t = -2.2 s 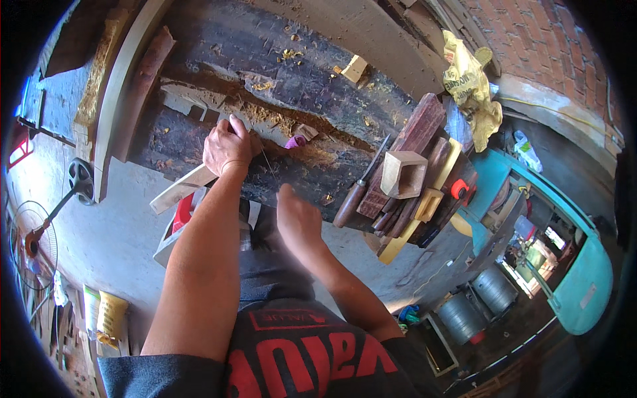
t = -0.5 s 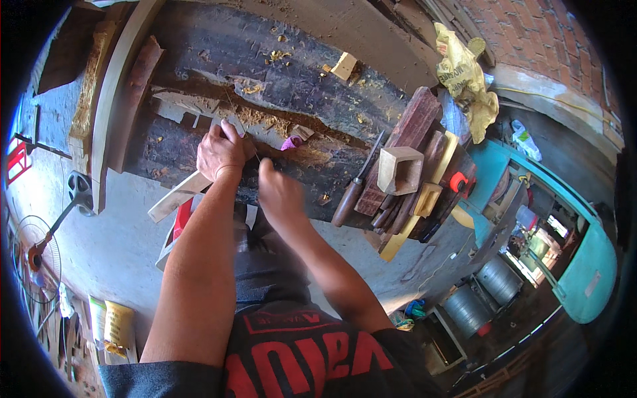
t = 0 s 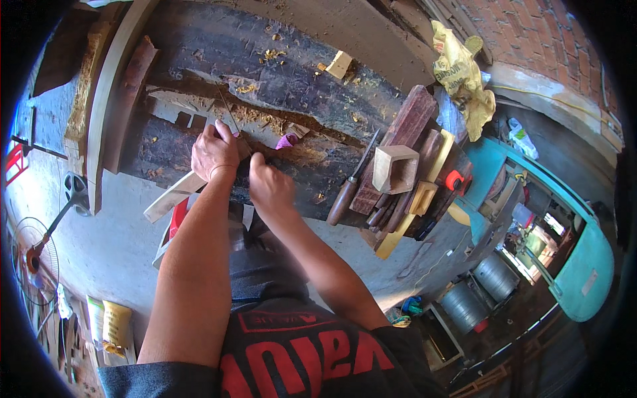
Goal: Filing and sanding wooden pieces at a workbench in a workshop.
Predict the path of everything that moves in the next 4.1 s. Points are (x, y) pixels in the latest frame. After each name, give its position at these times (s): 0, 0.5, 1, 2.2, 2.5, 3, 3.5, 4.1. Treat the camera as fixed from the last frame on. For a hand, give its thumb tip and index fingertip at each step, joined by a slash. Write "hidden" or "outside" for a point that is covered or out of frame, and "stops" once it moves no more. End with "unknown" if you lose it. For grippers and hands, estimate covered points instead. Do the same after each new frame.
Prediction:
thin metal file with wooden handle: (237, 127) (256, 165) (249, 154) (249, 133) (260, 164) (254, 156) (258, 164) (253, 161)
right hand: (263, 180)/(264, 180) (266, 187)/(269, 185) (264, 183)/(264, 179) (262, 171)/(264, 167) (274, 192)/(276, 188) (268, 186)/(270, 184) (267, 188)/(272, 191) (263, 181)/(266, 181)

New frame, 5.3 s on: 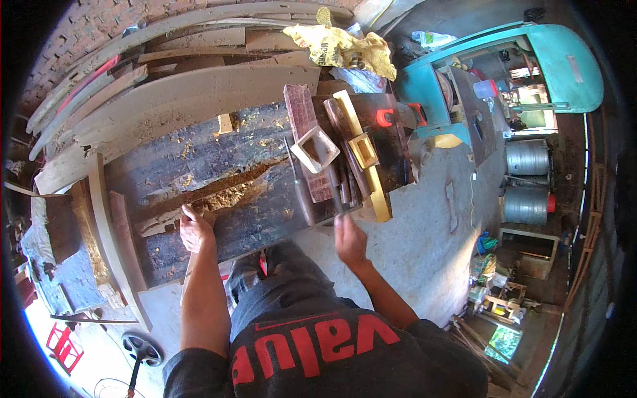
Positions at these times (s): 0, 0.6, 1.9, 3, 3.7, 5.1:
thin metal file with wooden handle: (336, 194) hidden (314, 159) stops
curved pale wooden slat: (196, 249) (193, 257) (195, 263) stops
hexagonal wooden box: (316, 149) (316, 149) (367, 101) stops
long reddish sanding block: (306, 134) (306, 134) (306, 134) (274, 120) (177, 127) (281, 180)
left hand: (185, 204)/(191, 216) (185, 202)/(190, 215) (183, 209)/(188, 223) (258, 173)/(261, 166) (212, 151)/(225, 139) (310, 211)/(306, 209)
right hand: (335, 223)/(338, 222) (313, 166)/(340, 140) (327, 132)/(346, 115) (271, 104)/(273, 106) (202, 128)/(199, 130) (286, 176)/(291, 160)

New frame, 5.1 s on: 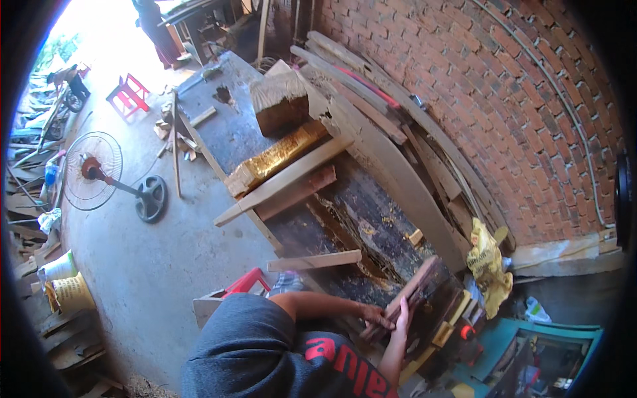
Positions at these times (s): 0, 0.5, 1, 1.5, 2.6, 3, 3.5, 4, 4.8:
curved pale wooden slat: (315, 261) (315, 261) (321, 260) (320, 256) (408, 310) (397, 307) (395, 307) (388, 304) (378, 305)
curved pale wooden slat: hidden hidden hidden hidden (415, 318) (397, 316) (395, 316) (390, 313) (380, 315)
long reddish sanding block: (403, 297) (413, 318) (413, 321) (427, 307) (431, 312) stops
left hand: (393, 328)/(384, 325) (373, 304)/(371, 294) (326, 270)/(332, 249) (318, 263)/(322, 247) (379, 324)/(403, 308) (356, 309)/(373, 296) (342, 298)/(354, 293) (333, 296)/(349, 292) (322, 297)/(337, 294)
right hand: (403, 298)/(410, 295) (411, 316)/(425, 317) (404, 317)/(422, 323) (417, 306)/(435, 310) (392, 315)/(406, 304) (399, 317)/(413, 304) (405, 310)/(417, 303) (402, 306)/(411, 304) (396, 305)/(406, 300)

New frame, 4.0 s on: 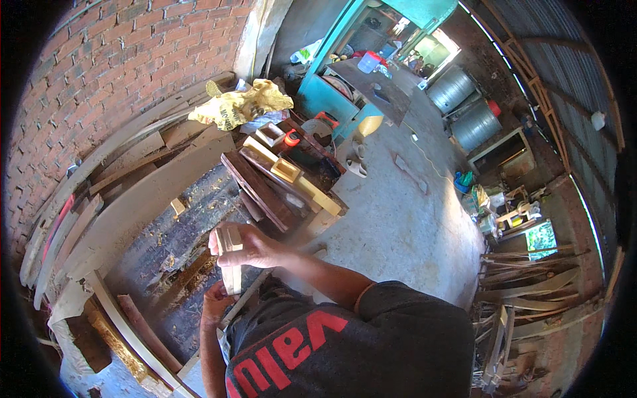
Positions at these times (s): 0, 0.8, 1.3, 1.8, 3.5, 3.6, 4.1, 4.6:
curved pale wooden slat: (229, 261) (231, 269) (235, 272) (206, 275) (166, 277) stops
curved pale wooden slat: (237, 261) (242, 269) (245, 272) (214, 273) (191, 273) stops
left hand: (237, 299)/(232, 282) (241, 310)/(236, 295) (246, 309)/(237, 297) (230, 303)/(218, 304) (188, 301)/(173, 298) (187, 302)/(173, 300) (190, 298)/(174, 300) (192, 297)/(176, 301)
right hand: (218, 264)/(218, 250) (221, 263)/(219, 249) (230, 232)/(228, 227) (247, 249)/(249, 246) (248, 309)/(250, 306) (244, 310)/(244, 305) (253, 308)/(252, 302) (269, 287)/(267, 281)

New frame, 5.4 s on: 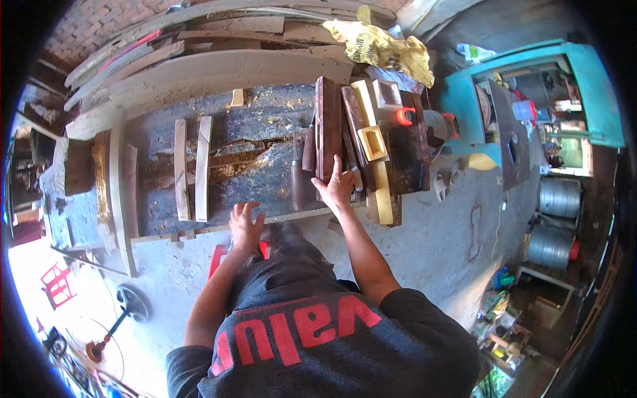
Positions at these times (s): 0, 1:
left hand: (260, 215)/(255, 204) (316, 190)/(301, 168)

